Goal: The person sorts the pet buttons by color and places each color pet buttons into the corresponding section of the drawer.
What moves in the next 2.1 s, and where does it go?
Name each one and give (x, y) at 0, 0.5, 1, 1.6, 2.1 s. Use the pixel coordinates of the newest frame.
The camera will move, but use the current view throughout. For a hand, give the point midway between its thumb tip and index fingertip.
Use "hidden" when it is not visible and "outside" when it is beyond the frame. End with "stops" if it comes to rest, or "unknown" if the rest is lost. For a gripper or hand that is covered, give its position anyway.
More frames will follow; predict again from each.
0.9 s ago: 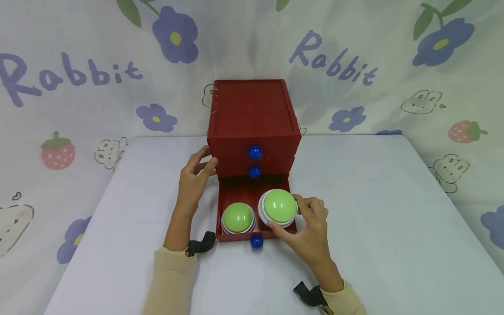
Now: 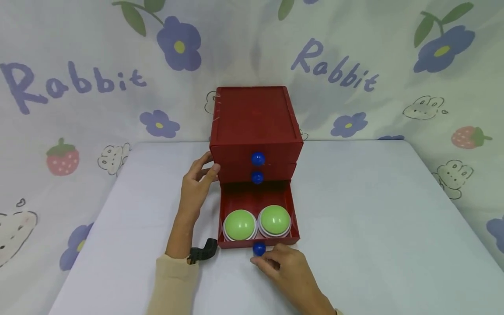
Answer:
red drawer with blue knob: (257, 219) (257, 214) (257, 209) (258, 203) (257, 197)
right hand: (249, 263) (251, 246) (251, 235) (251, 224) (249, 213)

